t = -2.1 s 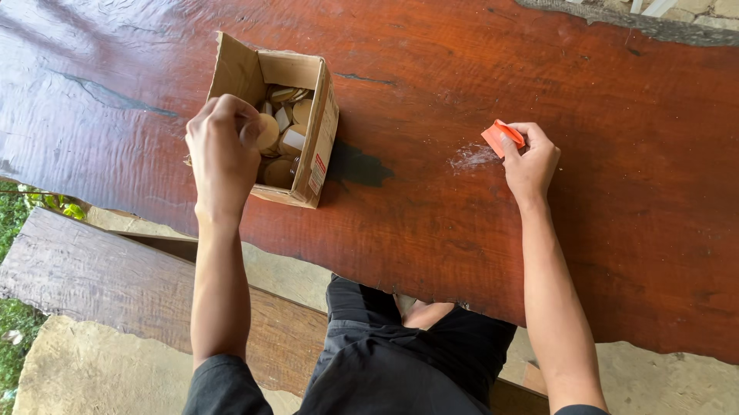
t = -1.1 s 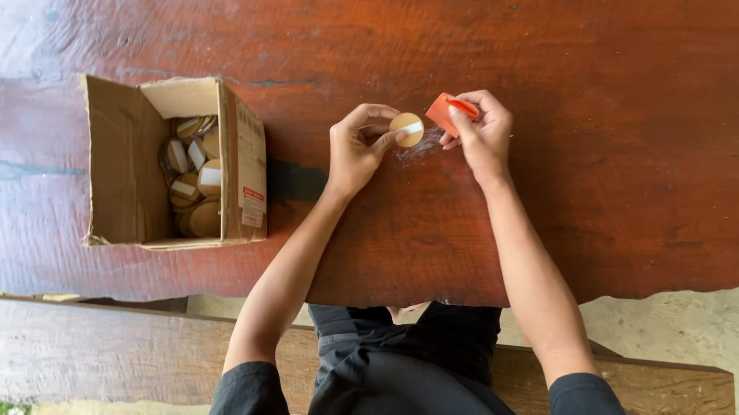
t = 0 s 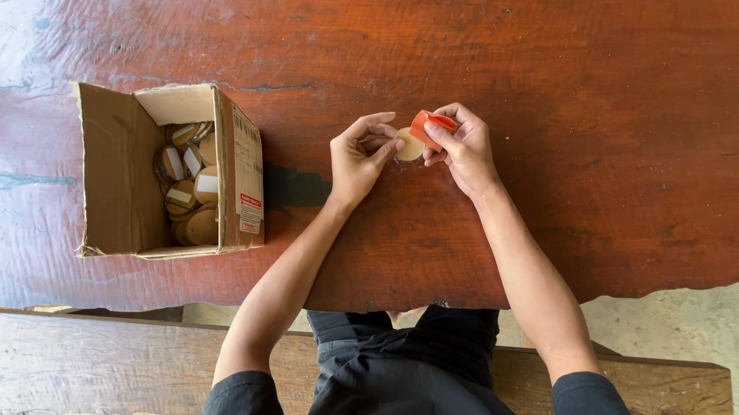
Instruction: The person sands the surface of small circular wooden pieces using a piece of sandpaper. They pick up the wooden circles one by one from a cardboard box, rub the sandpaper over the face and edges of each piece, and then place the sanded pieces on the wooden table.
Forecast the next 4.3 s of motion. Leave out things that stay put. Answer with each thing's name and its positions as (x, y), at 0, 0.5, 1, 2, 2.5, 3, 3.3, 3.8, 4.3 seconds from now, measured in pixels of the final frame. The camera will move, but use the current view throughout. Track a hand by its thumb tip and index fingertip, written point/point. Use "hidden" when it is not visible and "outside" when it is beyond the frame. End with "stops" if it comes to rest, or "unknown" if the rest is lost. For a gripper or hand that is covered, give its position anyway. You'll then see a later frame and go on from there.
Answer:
folded orange sandpaper: (431, 128) (433, 121) (433, 136) (420, 141) (427, 133) stops
small round wooden disc: (408, 144) (404, 143) (404, 137) (403, 135) (402, 131) (406, 132) stops
left hand: (402, 139)/(395, 118) (401, 141)/(399, 134) (398, 139)/(394, 139) (400, 138)/(394, 140) (399, 136)/(393, 137) stops
right hand: (427, 122)/(430, 120) (430, 114)/(434, 107) (426, 127)/(429, 127) (410, 138)/(422, 146) (416, 131)/(425, 134) stops

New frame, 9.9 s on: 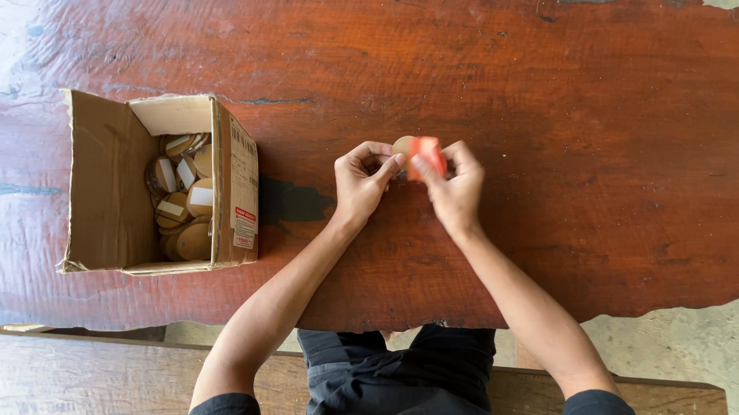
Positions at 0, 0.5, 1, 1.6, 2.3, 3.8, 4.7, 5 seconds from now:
folded orange sandpaper: (426, 158) (432, 157) (451, 148) (431, 160) (436, 158) (425, 160) (428, 157) (435, 153)
right hand: (419, 155)/(433, 160) (424, 153)/(426, 165) (441, 147)/(440, 158) (417, 155)/(423, 166) (425, 153)/(424, 165) (417, 156)/(418, 166) (418, 152)/(419, 163) (422, 154)/(422, 163)

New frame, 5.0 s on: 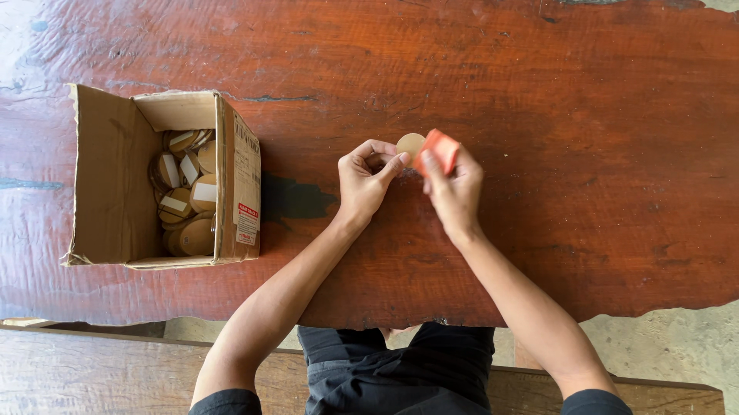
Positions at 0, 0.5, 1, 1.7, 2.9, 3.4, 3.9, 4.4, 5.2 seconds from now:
small round wooden disc: (412, 150) (410, 150) (414, 153) (415, 155) (407, 152) (417, 156) (410, 155) (418, 158) (415, 166)
right hand: (425, 152)/(425, 162) (423, 152)/(429, 164) (430, 147)/(437, 161) (431, 147)/(440, 159) (420, 154)/(435, 166) (429, 146)/(443, 161) (420, 151)/(437, 166) (429, 145)/(446, 160) (419, 151)/(439, 165)

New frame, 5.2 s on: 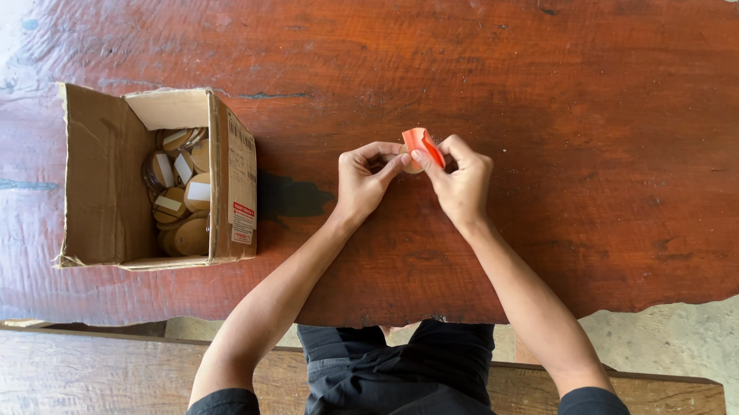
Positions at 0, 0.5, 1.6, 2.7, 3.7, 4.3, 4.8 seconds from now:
folded orange sandpaper: (423, 148) (437, 137) (421, 150) (428, 145) (437, 140) (424, 146) (439, 141)

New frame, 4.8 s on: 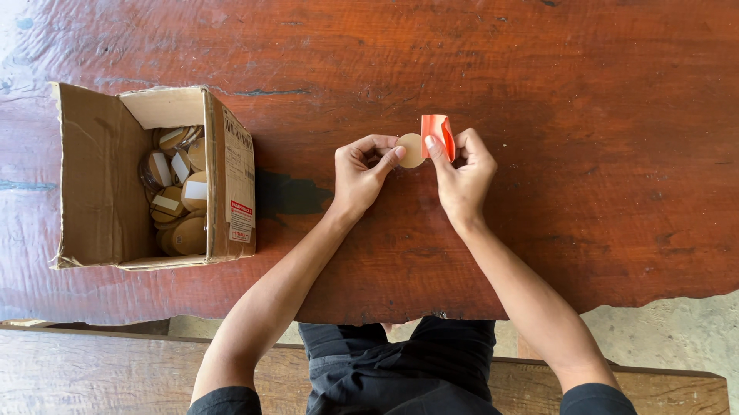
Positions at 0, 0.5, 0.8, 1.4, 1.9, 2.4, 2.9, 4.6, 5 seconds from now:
folded orange sandpaper: (438, 137) (420, 148) (434, 142) (426, 147) (431, 146) (413, 155) (423, 148) (508, 121) (471, 139)
small round wooden disc: (411, 150) (402, 151) (409, 148) (405, 144) (406, 144) (403, 138) (401, 141) hidden (532, 174)
left hand: (405, 148)/(402, 144) (404, 147)/(401, 143) (403, 146)/(400, 143) (401, 146)/(398, 143) (400, 145)/(396, 142) (398, 143)/(395, 139) (394, 142)/(390, 138) (494, 178)/(482, 162) (185, 221)/(188, 205)
right hand: (425, 138)/(440, 153) (415, 146)/(430, 162) (424, 143)/(436, 158) (419, 147)/(422, 164) (420, 145)/(423, 165) (409, 152)/(413, 169) (408, 151)/(415, 166) (497, 122)/(501, 143) (474, 140)/(472, 148)

